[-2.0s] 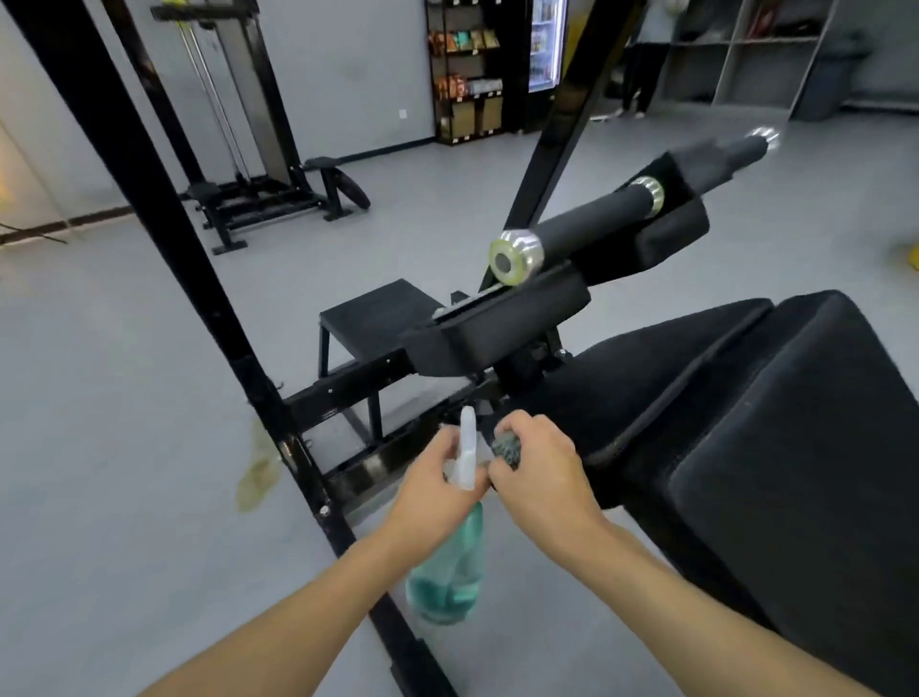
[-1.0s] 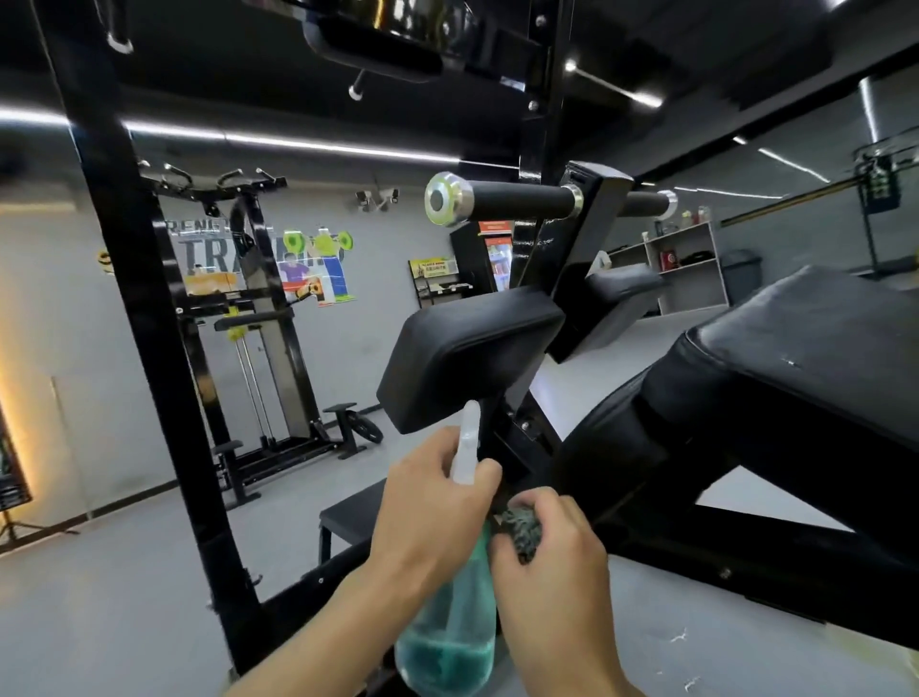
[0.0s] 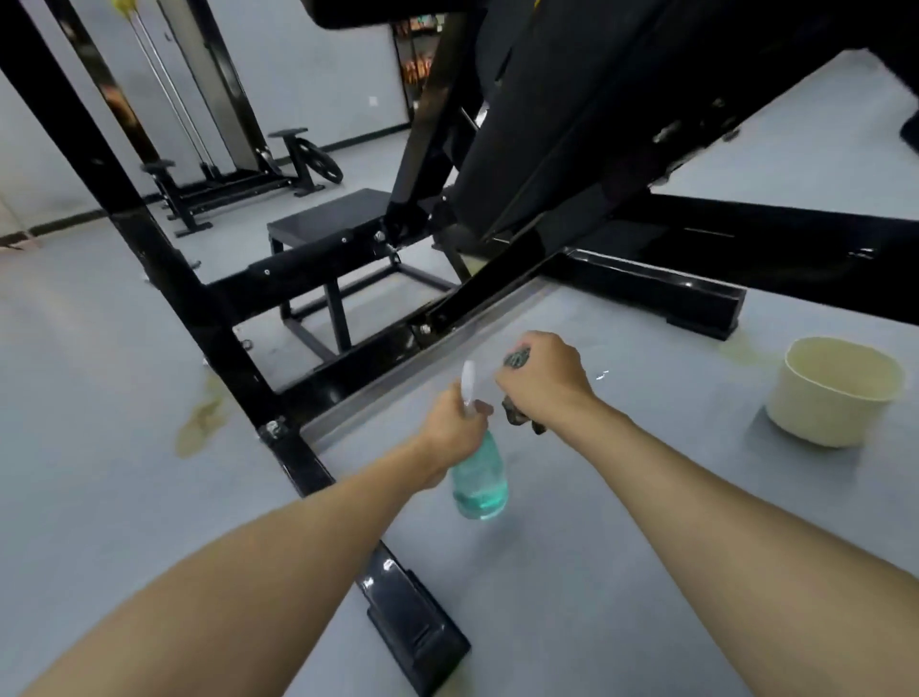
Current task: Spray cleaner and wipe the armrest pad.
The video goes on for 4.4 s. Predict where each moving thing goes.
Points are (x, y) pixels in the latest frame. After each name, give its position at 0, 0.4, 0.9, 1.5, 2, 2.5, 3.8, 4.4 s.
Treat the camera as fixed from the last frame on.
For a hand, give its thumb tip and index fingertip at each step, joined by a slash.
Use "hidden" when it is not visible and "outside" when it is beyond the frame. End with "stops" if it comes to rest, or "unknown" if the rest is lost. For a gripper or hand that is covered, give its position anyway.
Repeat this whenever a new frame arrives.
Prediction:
green spray bottle: (477, 467) (473, 491) hidden hidden hidden hidden hidden hidden
gray cleaning cloth: (517, 385) (481, 396) (376, 121) outside outside outside outside (493, 0)
left hand: (476, 413)/(479, 396) (474, 437)/(472, 435) outside outside outside outside outside outside
right hand: (507, 367)/(508, 366) (469, 377)/(466, 368) (391, 54)/(416, 73) outside outside outside outside outside

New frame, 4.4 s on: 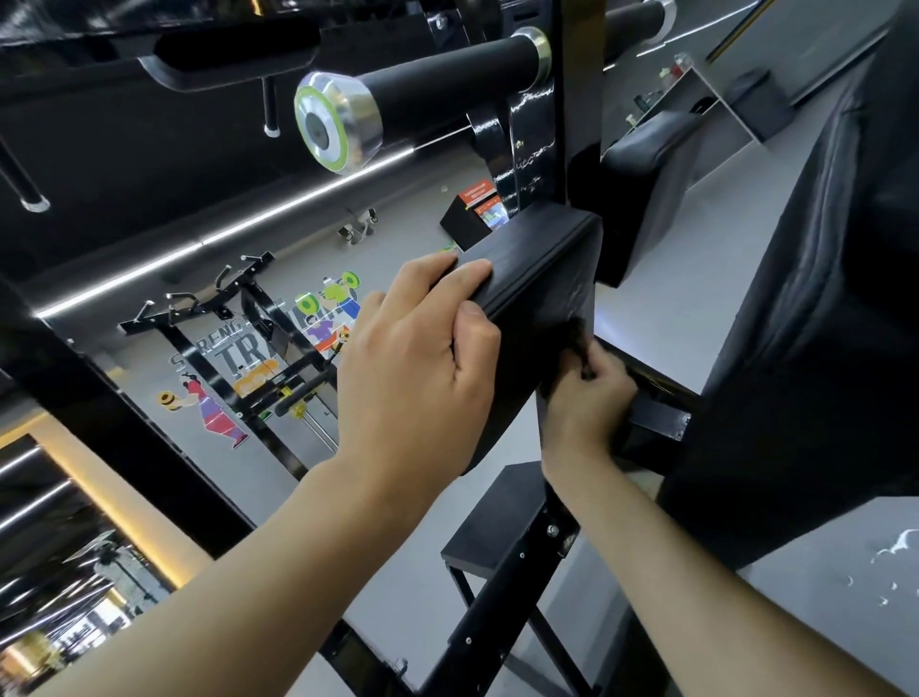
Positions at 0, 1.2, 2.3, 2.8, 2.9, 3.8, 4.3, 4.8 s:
gray cleaning cloth: (577, 345) (564, 327) (578, 270) (556, 310) (576, 298) (554, 355) (556, 378) (544, 404)
right hand: (565, 352)/(562, 335) (565, 343)/(566, 307) (573, 290)/(586, 252) (544, 327)/(546, 289) (559, 314)/(565, 278) (546, 376)/(546, 340) (543, 393)/(538, 359) (527, 409)/(513, 374)

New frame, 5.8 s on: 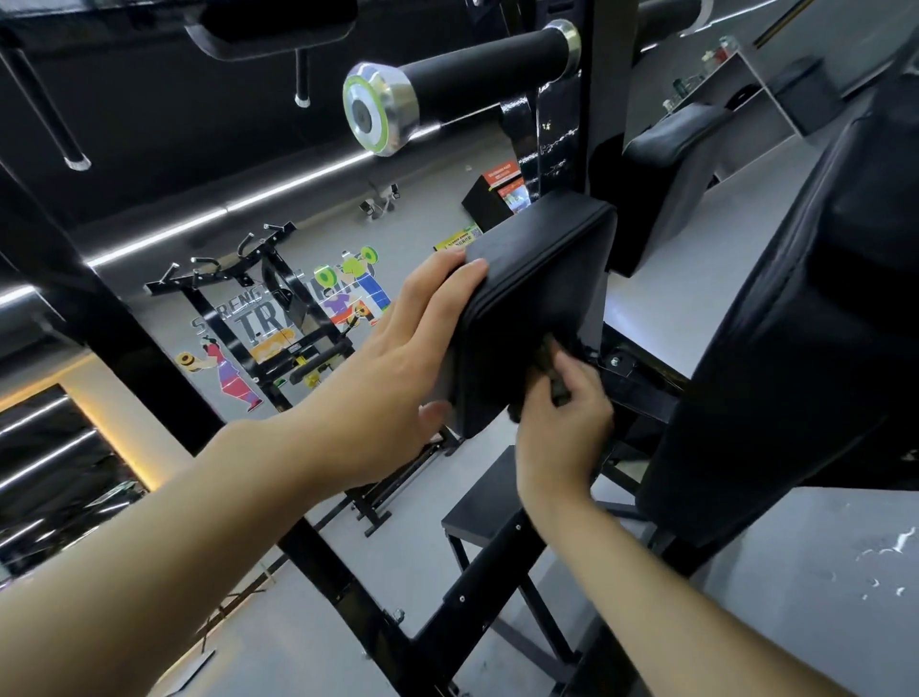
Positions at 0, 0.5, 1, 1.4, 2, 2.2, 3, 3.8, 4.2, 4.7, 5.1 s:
gray cleaning cloth: (549, 368) (523, 379) (556, 329) (551, 326) (536, 323) (490, 372) (511, 399) (509, 420) (599, 325) (542, 369) (518, 378)
left hand: (451, 414)/(482, 263) (447, 408)/(479, 268) (443, 403)/(479, 265) (434, 403)/(478, 265) (434, 404)/(476, 265) (436, 404)/(478, 264) (441, 409)/(474, 266) (435, 404)/(477, 263) (451, 403)/(484, 262) stops
right hand: (542, 375)/(544, 343) (516, 375)/(518, 347) (543, 333)/(545, 300) (536, 325)/(539, 294) (526, 330)/(528, 293) (484, 379)/(484, 344) (493, 407)/(495, 380) (496, 416)/(498, 398) (580, 342)/(581, 311) (527, 381)/(528, 344) (508, 383)/(511, 348)

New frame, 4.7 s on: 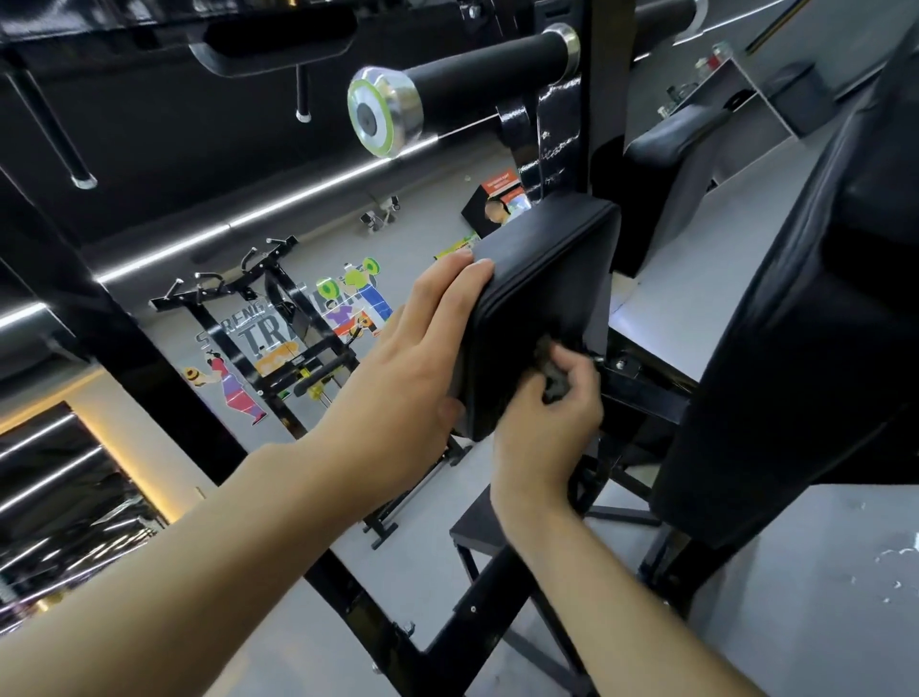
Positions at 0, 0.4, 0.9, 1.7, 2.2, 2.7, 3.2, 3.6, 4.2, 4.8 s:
gray cleaning cloth: (550, 369) (527, 378) (539, 340) (518, 233) (474, 295) (420, 371) outside outside outside outside
left hand: (451, 406)/(490, 262) (453, 406)/(489, 263) (449, 410)/(485, 265) (410, 324)/(454, 281) (325, 329)/(435, 330) (367, 351)/(426, 328) (593, 659)/(626, 667) outside outside (60, 20)/outside
right hand: (535, 382)/(535, 345) (516, 383)/(519, 348) (520, 353)/(523, 312) (551, 218)/(505, 219) (421, 406)/(433, 413) (433, 397)/(469, 388) outside outside (612, 660)/(634, 684) (36, 63)/(74, 71)

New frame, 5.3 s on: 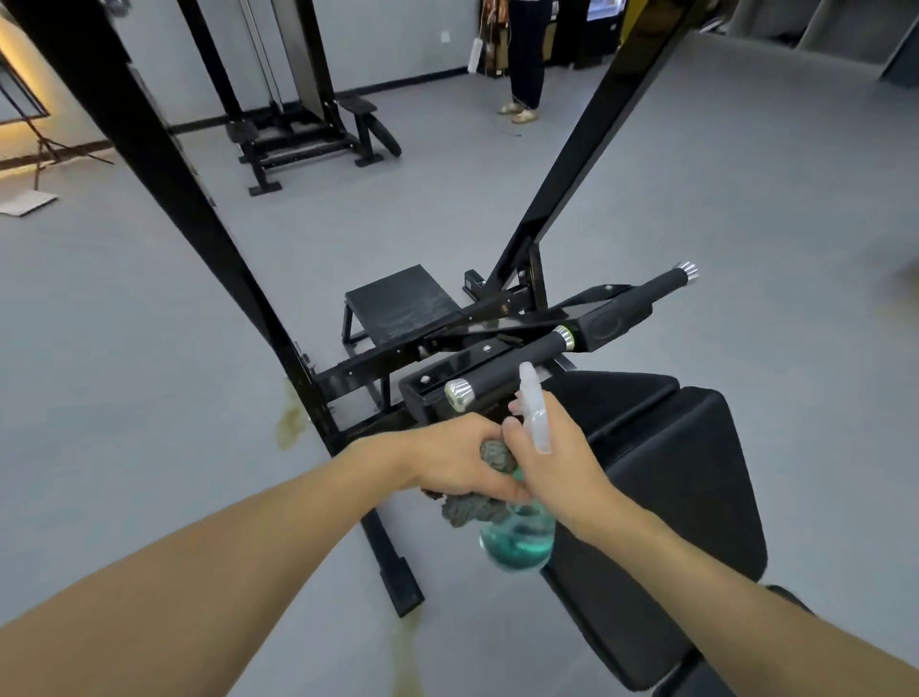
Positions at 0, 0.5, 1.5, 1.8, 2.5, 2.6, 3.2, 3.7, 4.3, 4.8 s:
green spray bottle: (520, 520) (559, 497) (735, 396) (759, 364) (826, 543) (837, 573) (863, 638) (895, 558) hidden hidden
gray cleaning cloth: (481, 486) (452, 404) (611, 316) (607, 319) (755, 450) (766, 474) (800, 501) (756, 335) (668, 265) (660, 269)
left hand: (522, 493)/(525, 475) (474, 405)/(455, 398) (601, 316)/(599, 302) (595, 313)/(593, 296) (737, 445)/(743, 442) (747, 467)/(754, 468) (801, 497)/(796, 493) (780, 273)/(780, 339) (615, 287)/(606, 314) (613, 283)/(608, 307)
right hand: (505, 417)/(507, 405) (502, 408)/(517, 438) (666, 328)/(673, 359) (699, 302)/(707, 330) (817, 495)/(828, 509) (847, 530)/(864, 556) (842, 622)/outside (751, 339)/(755, 311) (675, 273)/(668, 267) (667, 280)/(654, 280)

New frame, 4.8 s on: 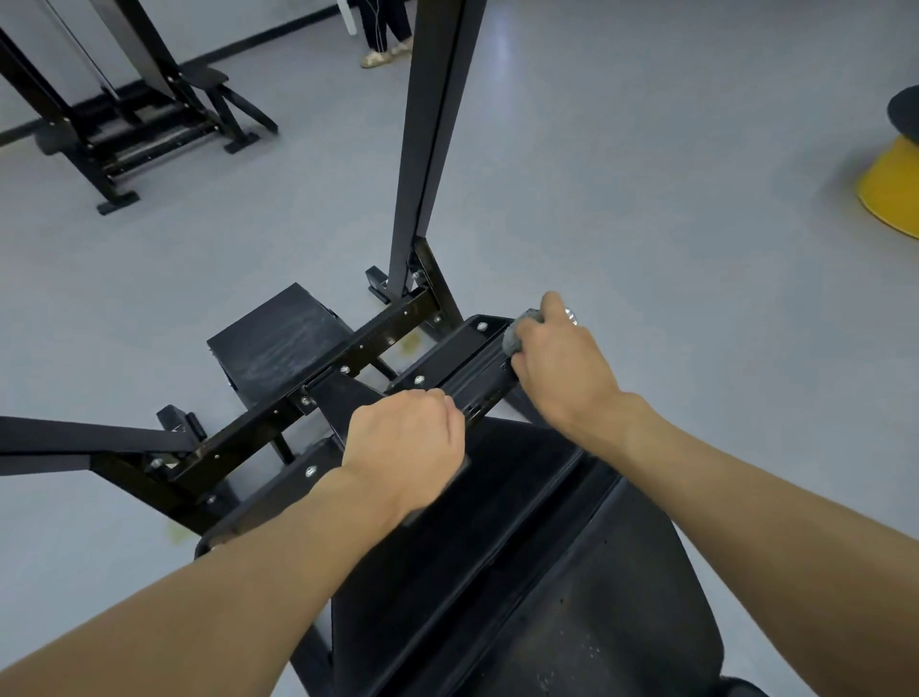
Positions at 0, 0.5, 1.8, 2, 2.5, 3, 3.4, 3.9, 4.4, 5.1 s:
gray cleaning cloth: (518, 332) (497, 352) (549, 367) (512, 405) (549, 368) (479, 457) (525, 397) (575, 316) (481, 376) (561, 346)
left hand: (440, 385)/(439, 424) (434, 376)/(434, 428) (440, 371)/(437, 410) (441, 370)/(438, 406) (432, 373)/(435, 407) (445, 371)/(438, 414) (441, 370)/(441, 410) (434, 375)/(437, 401) (444, 368)/(442, 410) (439, 369)/(433, 411)
right hand: (529, 350)/(514, 348) (503, 354)/(494, 357) (551, 376)/(538, 352) (508, 413)/(489, 403) (535, 368)/(533, 346) (463, 463)/(449, 436) (511, 406)/(505, 378) (572, 335)/(555, 318) (478, 387)/(461, 361) (564, 369)/(540, 336)

